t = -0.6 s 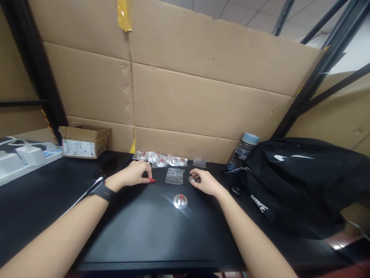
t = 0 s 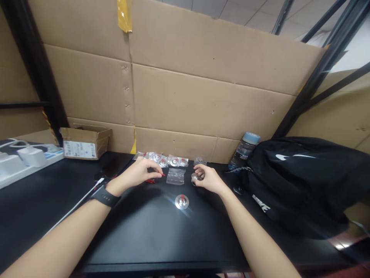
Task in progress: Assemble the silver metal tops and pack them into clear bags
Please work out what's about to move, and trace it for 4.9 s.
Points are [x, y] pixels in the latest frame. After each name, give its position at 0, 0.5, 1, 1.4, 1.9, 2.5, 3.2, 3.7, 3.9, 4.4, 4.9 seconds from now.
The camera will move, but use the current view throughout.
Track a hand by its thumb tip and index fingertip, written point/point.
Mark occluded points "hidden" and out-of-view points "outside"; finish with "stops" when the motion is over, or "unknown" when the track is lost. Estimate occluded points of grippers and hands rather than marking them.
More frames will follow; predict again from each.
silver metal top with red stem: [182, 202] [182, 202] [182, 202] [182, 202] [182, 202] [182, 202] [182, 202] [181, 200] [181, 200] [180, 177] [181, 178]
silver metal top disc: [195, 178] [186, 171] [180, 174] [180, 174] [179, 174] [180, 176] [177, 184] [171, 179] [170, 178] [176, 177] [178, 178]
red plastic stem: [162, 175] [174, 174] [175, 175] [175, 173] [176, 176] [178, 179] [180, 182] hidden hidden hidden hidden
left hand: [163, 176]/[162, 177] [174, 174]/[173, 174] [179, 176]/[179, 176] [178, 174]/[179, 175] [176, 173]/[177, 175] [176, 174]/[178, 176] [178, 186]/[180, 181] [170, 175]/[170, 178] [170, 175]/[170, 178] [179, 176]/[177, 178] [178, 178]/[177, 177]
right hand: [196, 183]/[194, 171] [186, 179]/[192, 163] [180, 184]/[187, 169] [179, 185]/[186, 175] [180, 180]/[188, 171] [182, 177]/[188, 172] [184, 180]/[185, 173] [182, 197]/[181, 196] [183, 196]/[182, 197] [182, 178]/[182, 177] [180, 184]/[179, 170]

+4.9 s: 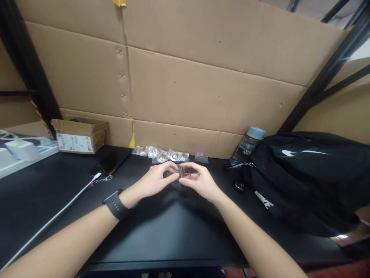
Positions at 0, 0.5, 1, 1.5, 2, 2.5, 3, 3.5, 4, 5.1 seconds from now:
silver metal top with red stem: [183, 174] [189, 181] [191, 189] [188, 183] hidden hidden hidden hidden hidden hidden
small clear plastic bag: [181, 176] [182, 178] [181, 179] [181, 179] [182, 184] [183, 182] [180, 176] [181, 180] [180, 177] [174, 159]
left hand: [179, 174]/[178, 173] [174, 196]/[177, 193] [178, 204]/[187, 196] [176, 208]/[187, 198] [175, 206]/[185, 199] [174, 184]/[177, 178] [172, 178]/[168, 184] [180, 184]/[180, 180] [171, 175]/[174, 167] [149, 165]/[151, 165]
right hand: [182, 180]/[181, 166] [188, 192]/[185, 175] [190, 199]/[189, 185] [185, 192]/[185, 183] [185, 178]/[184, 172] [190, 182]/[188, 177] [188, 176]/[190, 179] [188, 181]/[182, 179] [187, 176]/[184, 169] [182, 160]/[183, 155]

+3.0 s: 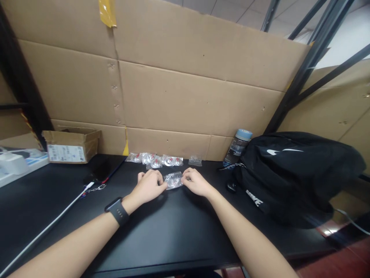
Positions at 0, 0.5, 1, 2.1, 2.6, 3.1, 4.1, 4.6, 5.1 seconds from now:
small clear plastic bag: [173, 181] [174, 185] [173, 182] [168, 165] stops
small clear plastic bag: [195, 161] [195, 161] [195, 161] [195, 161] [194, 162] [190, 164] [172, 183] stops
silver metal top disc: hidden hidden hidden hidden [192, 181] [192, 181] [191, 180] [191, 178] [179, 167]
red plastic stem: hidden hidden hidden hidden hidden [147, 181] [149, 179] [148, 181] [166, 168]
left hand: [166, 183]/[161, 189] [174, 189]/[173, 185] [164, 181]/[168, 173] [143, 172]/[144, 172] [145, 175]/[145, 180] [144, 180]/[144, 181] [146, 178]/[145, 176] [142, 178]/[142, 180] [164, 170]/[164, 170]
right hand: [182, 181]/[183, 184] [181, 186]/[175, 184] [180, 181]/[177, 173] [175, 165]/[176, 160] [202, 166]/[201, 169] [198, 167]/[195, 166] [192, 186]/[188, 176] [192, 182]/[189, 173] [177, 175]/[181, 163]

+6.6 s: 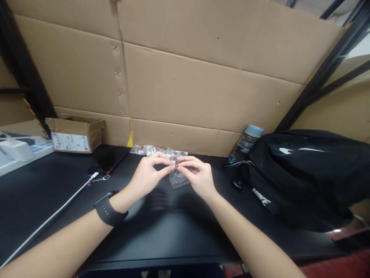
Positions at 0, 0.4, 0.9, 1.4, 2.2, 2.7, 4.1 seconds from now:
silver metal top disc: [176, 165] [176, 167] [175, 193] [179, 201] stops
red plastic stem: [175, 166] [175, 176] [176, 189] [179, 198] stops
silver metal top disc: hidden hidden hidden [197, 175] [198, 180] [201, 179] [175, 167]
red plastic stem: hidden hidden hidden [153, 172] [161, 170] [164, 165] [173, 167]
left hand: [175, 167]/[175, 167] [176, 166]/[177, 159] [169, 186]/[173, 183] [151, 173]/[154, 171] [160, 168]/[157, 169] [165, 166]/[164, 166] [173, 166]/[175, 167]
right hand: [178, 168]/[178, 167] [179, 168]/[177, 169] [178, 187]/[177, 189] [194, 183]/[190, 174] [199, 188]/[192, 177] [204, 185]/[194, 177] [174, 178]/[179, 165]

